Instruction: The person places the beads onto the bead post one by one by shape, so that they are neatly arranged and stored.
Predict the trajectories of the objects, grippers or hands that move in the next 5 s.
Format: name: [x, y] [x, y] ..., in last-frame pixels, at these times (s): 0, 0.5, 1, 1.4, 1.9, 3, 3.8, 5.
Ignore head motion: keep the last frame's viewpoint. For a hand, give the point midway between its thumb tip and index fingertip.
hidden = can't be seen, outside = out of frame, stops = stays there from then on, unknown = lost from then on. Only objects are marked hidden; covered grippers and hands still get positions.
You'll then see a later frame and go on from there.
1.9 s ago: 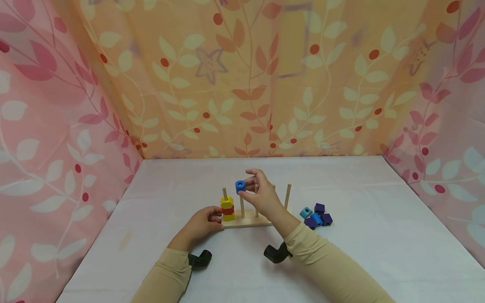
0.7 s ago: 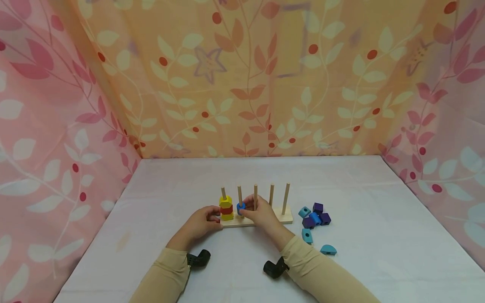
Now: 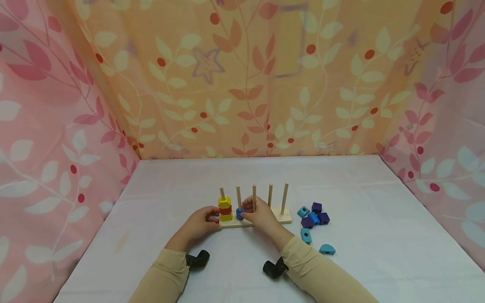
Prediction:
blue round bead: [314, 218] [314, 218] [314, 218] [314, 218] [314, 218] [318, 226] [311, 196] [248, 179]
right hand: [240, 211] [246, 208] [262, 210] [290, 209] [313, 213] [315, 227] [310, 194] [244, 179]

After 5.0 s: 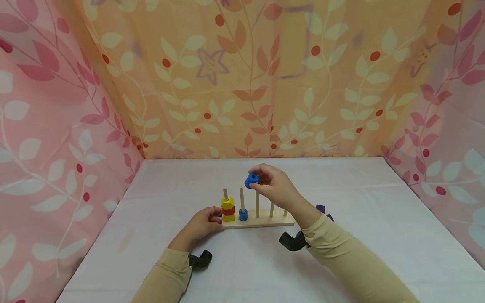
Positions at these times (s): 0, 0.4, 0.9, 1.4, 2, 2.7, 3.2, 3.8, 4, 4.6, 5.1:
blue round bead: [252, 180] [245, 180] [241, 184] [242, 190] [242, 205] stops
right hand: [248, 180] [240, 180] [239, 183] [241, 191] [242, 205] [244, 207] [253, 207] [290, 215] [306, 220] [324, 247] [327, 256]

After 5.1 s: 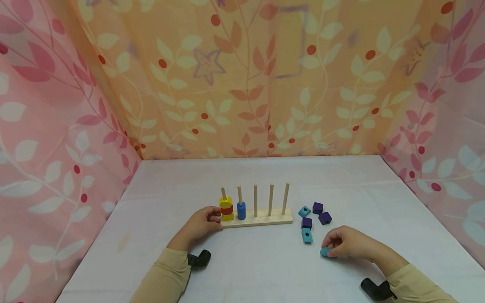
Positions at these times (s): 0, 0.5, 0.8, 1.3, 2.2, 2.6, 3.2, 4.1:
teal half-round bead: [326, 252] [315, 216] [304, 192] [278, 177] [257, 180] [255, 182] [255, 186] [255, 206]
right hand: [325, 254] [314, 219] [302, 195] [278, 178] [256, 181] [255, 184] [256, 188] [258, 208]

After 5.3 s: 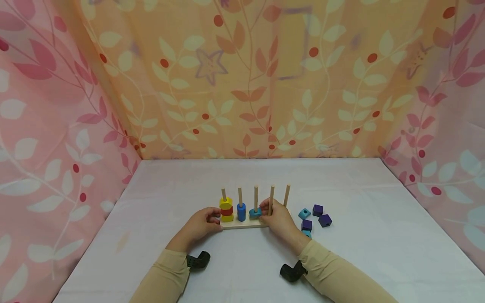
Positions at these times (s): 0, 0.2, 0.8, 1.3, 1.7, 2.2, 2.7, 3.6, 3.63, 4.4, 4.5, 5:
teal half-round bead: [307, 234] [307, 234] [307, 234] [307, 234] [307, 234] [307, 234] [307, 234] [309, 240] [309, 240] [310, 251] stops
right hand: [260, 214] [260, 214] [260, 214] [261, 213] [265, 210] [279, 213] [302, 229] [304, 243] [304, 243] [305, 249] stops

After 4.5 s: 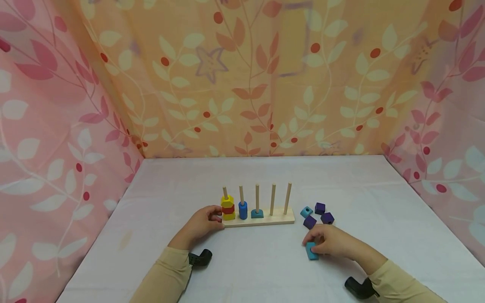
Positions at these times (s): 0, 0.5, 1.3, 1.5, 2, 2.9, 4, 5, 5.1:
teal half-round bead: [311, 251] [311, 251] [308, 247] [306, 246] [301, 228] [265, 189] [257, 184] [257, 203] [257, 204]
right hand: [307, 249] [306, 249] [307, 243] [308, 243] [298, 228] [265, 190] [256, 185] [260, 203] [260, 205]

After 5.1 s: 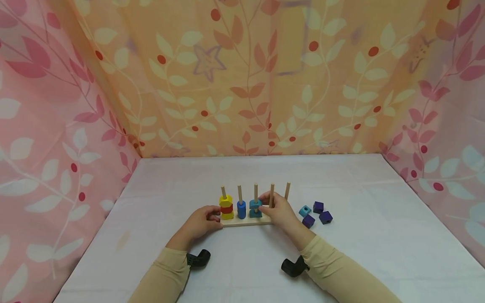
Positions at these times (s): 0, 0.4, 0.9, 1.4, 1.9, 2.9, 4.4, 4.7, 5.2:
teal half-round bead: [305, 210] [305, 210] [305, 210] [305, 210] [305, 210] [305, 210] [301, 188] [301, 174] [281, 172]
right hand: [258, 204] [259, 209] [260, 208] [271, 205] [298, 201] [307, 211] [303, 190] [302, 177] [281, 175]

